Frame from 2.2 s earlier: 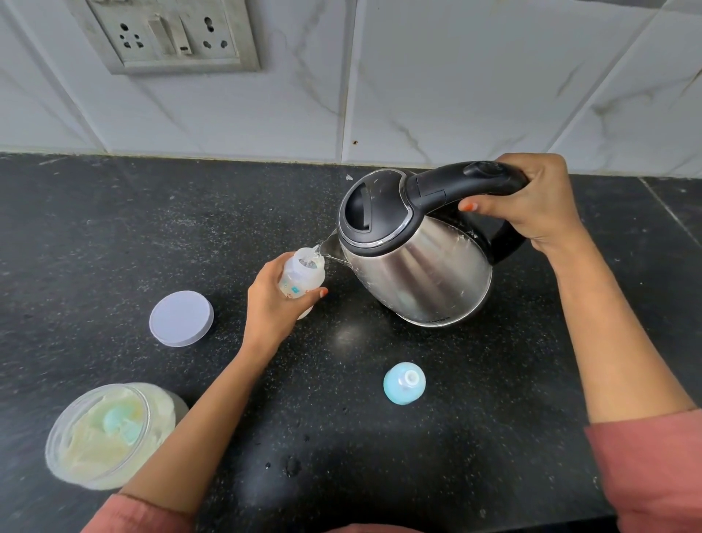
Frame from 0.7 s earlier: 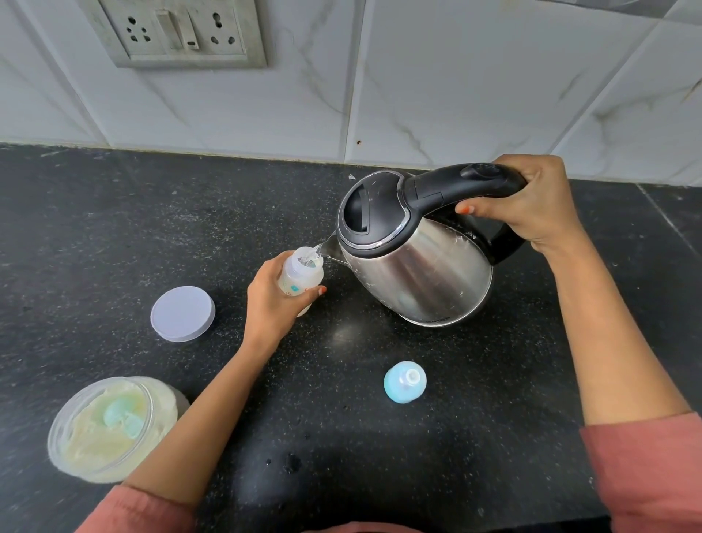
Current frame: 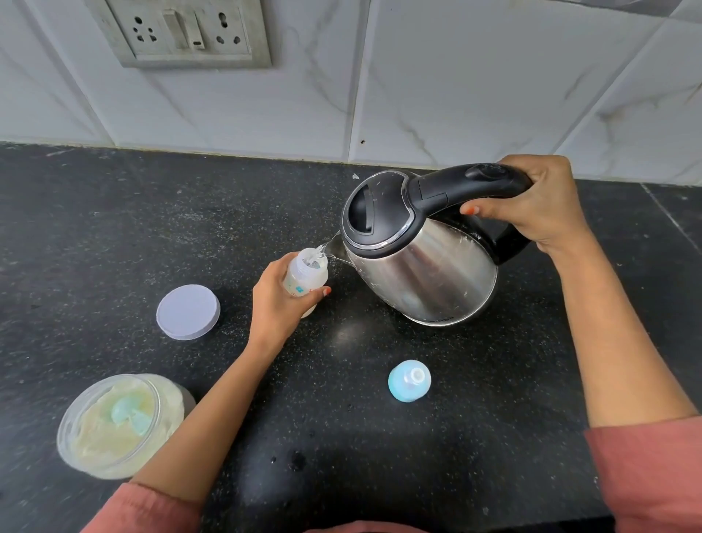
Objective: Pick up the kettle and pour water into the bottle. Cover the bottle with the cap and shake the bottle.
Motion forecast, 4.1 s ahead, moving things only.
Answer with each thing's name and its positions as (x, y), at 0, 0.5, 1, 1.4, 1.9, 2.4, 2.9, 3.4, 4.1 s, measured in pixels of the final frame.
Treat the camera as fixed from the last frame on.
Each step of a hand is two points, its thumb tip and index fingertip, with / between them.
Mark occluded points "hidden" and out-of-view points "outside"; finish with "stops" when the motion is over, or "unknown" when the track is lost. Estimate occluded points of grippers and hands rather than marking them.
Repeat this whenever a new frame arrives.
steel electric kettle with black handle: (426, 252) (425, 253) (426, 251) (428, 251) (452, 248) (475, 248) (486, 249) (489, 253) (487, 264)
clear baby bottle with coloured print: (305, 279) (306, 278) (307, 278) (310, 277) (324, 278) (330, 278) (334, 279) (347, 284) (336, 359)
left hand: (326, 289)/(299, 250) (326, 287)/(298, 250) (327, 287)/(299, 249) (332, 285)/(303, 248) (346, 285)/(318, 249) (353, 284)/(325, 247) (358, 285)/(327, 250) (371, 292)/(341, 253) (361, 370)/(334, 324)
right hand: (459, 203)/(464, 171) (457, 204)/(464, 177) (460, 204)/(467, 176) (467, 204)/(470, 173) (531, 191)/(528, 174) (564, 195)/(553, 188) (567, 211)/(563, 201) (562, 226)/(565, 205) (519, 295)/(528, 274)

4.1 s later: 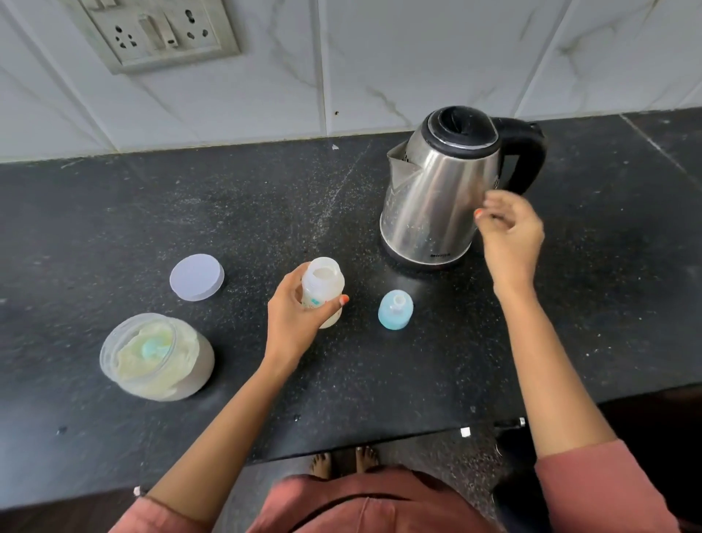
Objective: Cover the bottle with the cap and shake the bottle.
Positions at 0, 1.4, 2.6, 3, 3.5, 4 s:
clear baby bottle with coloured print: (322, 291) (320, 331) stops
blue bottle cap with teat and clear cover: (395, 310) (323, 305) (319, 310) stops
left hand: (346, 297)/(318, 263) (347, 337)/(320, 301) stops
right hand: (478, 214)/(484, 194) (320, 322)/(304, 276) (306, 322)/(309, 283) (333, 308)/(288, 303) (306, 312)/(295, 272) (307, 319)/(309, 285)

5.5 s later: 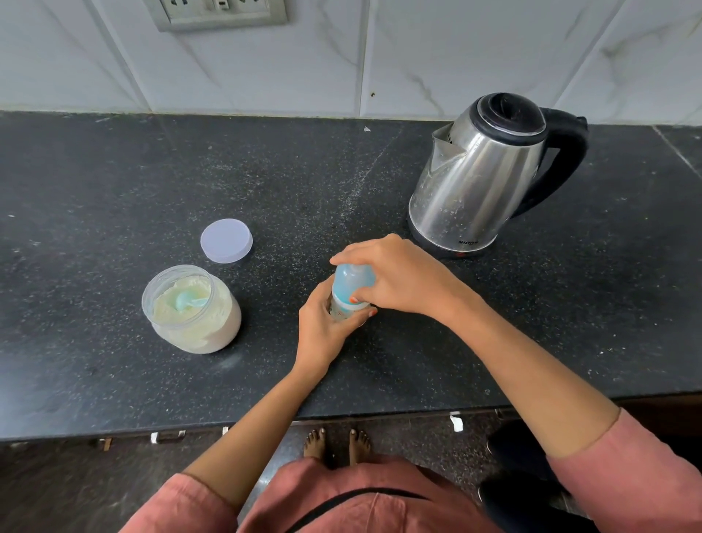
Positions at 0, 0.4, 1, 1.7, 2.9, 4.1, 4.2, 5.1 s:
clear baby bottle with coloured print: (347, 307) (347, 307) (350, 310) (381, 276) (368, 298) (380, 280) (388, 270) (362, 308)
blue bottle cap with teat and clear cover: (353, 282) (352, 282) (355, 278) (423, 238) (398, 240) (421, 231) (436, 229) (391, 251)
left hand: (372, 309)/(351, 279) (372, 309)/(351, 280) (357, 329)/(342, 278) (297, 297)/(284, 267) stops
right hand: (356, 293)/(327, 257) (343, 290)/(334, 248) (343, 316)/(348, 264) (391, 258)/(391, 251) (370, 287)/(371, 266) (384, 265)/(389, 248) (391, 256)/(394, 244) (365, 291)/(366, 273)

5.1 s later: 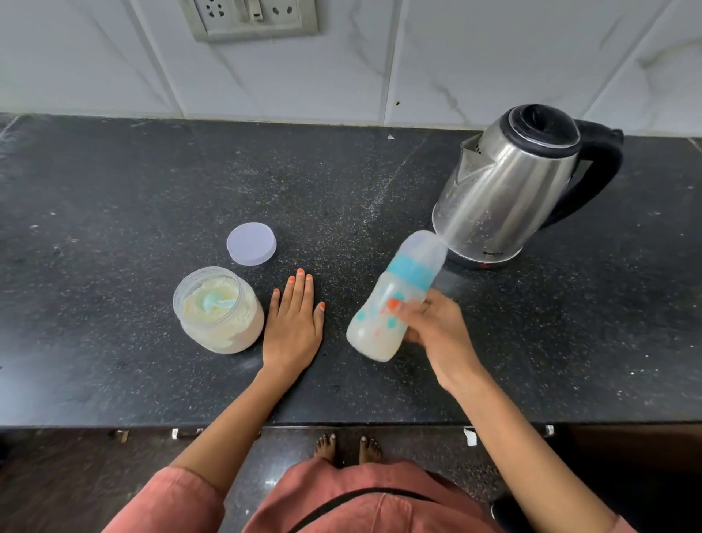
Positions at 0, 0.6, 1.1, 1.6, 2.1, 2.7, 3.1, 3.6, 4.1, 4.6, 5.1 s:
clear baby bottle with coloured print: (386, 316) (393, 312) (388, 305) (410, 280) (380, 325) (409, 286) (385, 306) (384, 311) (420, 270) (391, 295) (372, 326)
blue bottle cap with teat and clear cover: (418, 260) (430, 260) (422, 249) (460, 236) (405, 263) (459, 245) (424, 249) (419, 255) (475, 243) (438, 254) (399, 265)
right hand: (391, 299)/(391, 282) (393, 295)/(400, 280) (389, 288)/(395, 269) (410, 269)/(418, 253) (388, 307)/(381, 287) (420, 268)/(418, 259) (389, 291)/(393, 270) (390, 291)/(392, 276) (429, 256)/(434, 247) (398, 280)/(402, 268) (370, 311)/(374, 291)

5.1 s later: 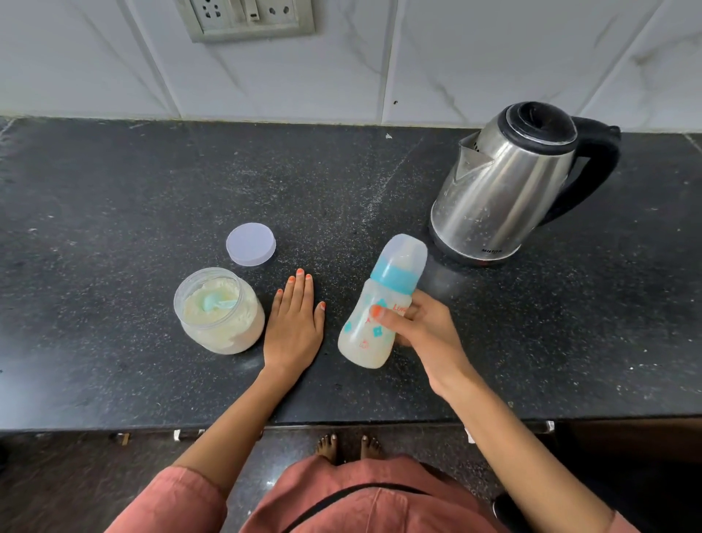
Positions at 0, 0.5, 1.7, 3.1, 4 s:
clear baby bottle with coloured print: (373, 324) (404, 290) (418, 271) (389, 315) (418, 270)
blue bottle cap with teat and clear cover: (399, 264) (450, 249) (471, 236) (414, 254) (470, 226)
right hand: (371, 309)/(375, 289) (413, 272)/(412, 264) (423, 258)/(426, 249) (387, 297)/(393, 280) (425, 254)/(426, 242)

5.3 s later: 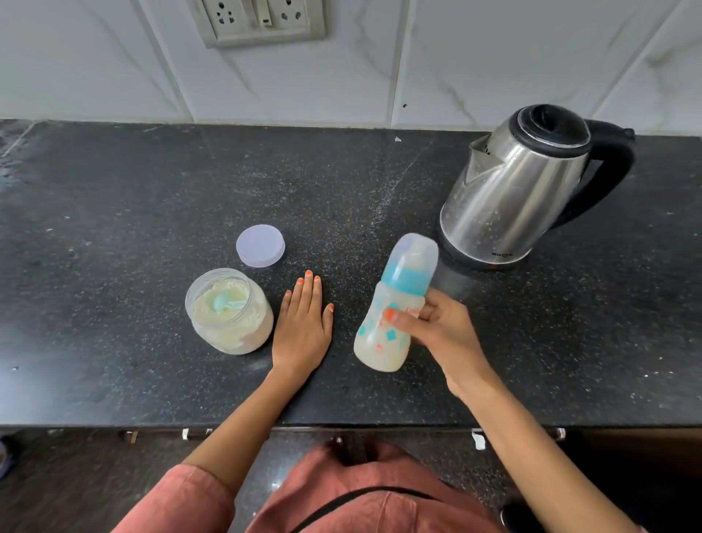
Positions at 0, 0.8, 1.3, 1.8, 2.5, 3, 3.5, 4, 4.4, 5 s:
clear baby bottle with coloured print: (388, 327) (396, 314) (430, 276) (410, 293) (427, 280) (384, 333) (412, 296) (437, 274) (431, 281) (406, 308)
blue bottle cap with teat and clear cover: (410, 264) (423, 253) (483, 241) (460, 249) (481, 243) (402, 269) (456, 247) (495, 246) (486, 249) (441, 254)
right hand: (384, 313)/(390, 291) (399, 295)/(399, 277) (439, 260)/(441, 252) (418, 274)/(423, 264) (435, 265)/(438, 255) (379, 315)/(383, 295) (421, 274)/(424, 265) (443, 260)/(447, 251) (441, 265)/(442, 258) (414, 287)/(414, 273)

